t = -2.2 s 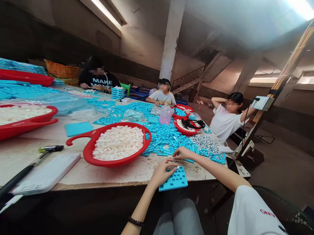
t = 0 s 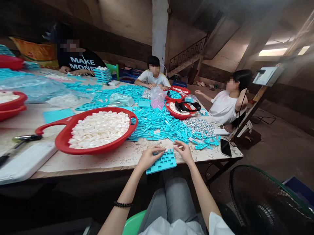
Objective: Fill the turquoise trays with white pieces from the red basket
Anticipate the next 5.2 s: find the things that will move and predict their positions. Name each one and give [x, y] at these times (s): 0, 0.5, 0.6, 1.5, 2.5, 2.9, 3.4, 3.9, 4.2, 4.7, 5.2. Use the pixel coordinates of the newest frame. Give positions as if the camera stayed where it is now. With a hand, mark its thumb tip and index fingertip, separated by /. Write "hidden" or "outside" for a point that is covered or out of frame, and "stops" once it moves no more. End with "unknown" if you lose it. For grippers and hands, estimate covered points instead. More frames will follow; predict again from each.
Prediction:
left hand: [165, 151]/[167, 150] [164, 151]/[166, 149] [164, 151]/[166, 149] [164, 151]/[166, 149] [163, 132]/[164, 132] [162, 133]/[164, 134] [172, 142]/[173, 143] [173, 149]/[175, 146] [172, 149]/[172, 148] stops
right hand: [175, 147]/[174, 142] [182, 150]/[180, 152] [182, 150]/[182, 153] [181, 154]/[182, 156] [179, 153]/[181, 155] [179, 153]/[180, 154] [179, 147]/[177, 148] [174, 149]/[173, 145] [172, 150]/[172, 146] [172, 149]/[170, 146] [173, 149]/[169, 147]

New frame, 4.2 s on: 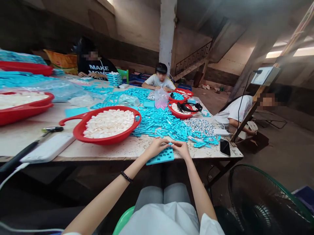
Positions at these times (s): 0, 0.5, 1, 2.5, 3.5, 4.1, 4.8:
right hand: [171, 145]/[170, 142] [171, 144]/[169, 142] [172, 145]/[168, 143] [180, 144]/[178, 136] [202, 132]/[198, 129] [200, 131]/[198, 131] [197, 131]/[199, 130]

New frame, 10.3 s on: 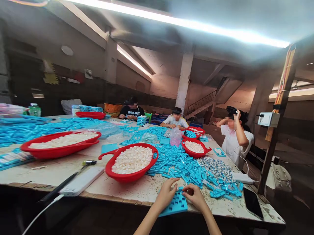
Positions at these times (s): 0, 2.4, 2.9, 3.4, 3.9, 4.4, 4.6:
left hand: [176, 185]/[181, 180] [141, 165]/[139, 162] [140, 163]/[138, 161] [159, 161]/[163, 159] [181, 183]/[182, 180] [184, 177]/[183, 178] [190, 180]/[189, 183]

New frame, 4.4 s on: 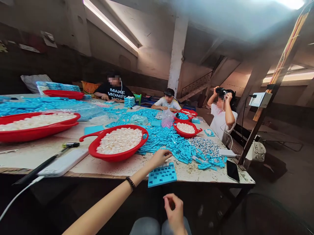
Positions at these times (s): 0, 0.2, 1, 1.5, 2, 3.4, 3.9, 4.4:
left hand: [173, 154]/[173, 155] [178, 157]/[177, 159] [172, 172]/[172, 163] [171, 173]/[174, 164] [172, 172]/[176, 164] [177, 182]/[177, 165] stops
right hand: [166, 195]/[163, 198] [175, 164]/[176, 158] [175, 164]/[175, 163] [177, 167]/[175, 165] [175, 167]/[173, 165] stops

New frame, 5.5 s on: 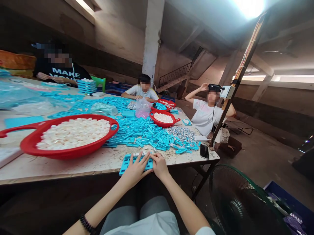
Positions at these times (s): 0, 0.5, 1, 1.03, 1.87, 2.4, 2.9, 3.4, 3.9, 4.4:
left hand: [152, 167]/[153, 156] [152, 168]/[154, 156] [152, 167]/[153, 156] [152, 167]/[153, 156] [152, 168]/[153, 156] [144, 168]/[151, 157] [147, 172]/[150, 161] [144, 171]/[150, 161] [142, 170]/[148, 156] [149, 161]/[149, 152]
right hand: [153, 158]/[147, 154] [154, 158]/[148, 154] [154, 158]/[148, 154] [154, 158]/[148, 154] [155, 158]/[148, 155] [148, 156]/[148, 155] [145, 159]/[150, 154] stops

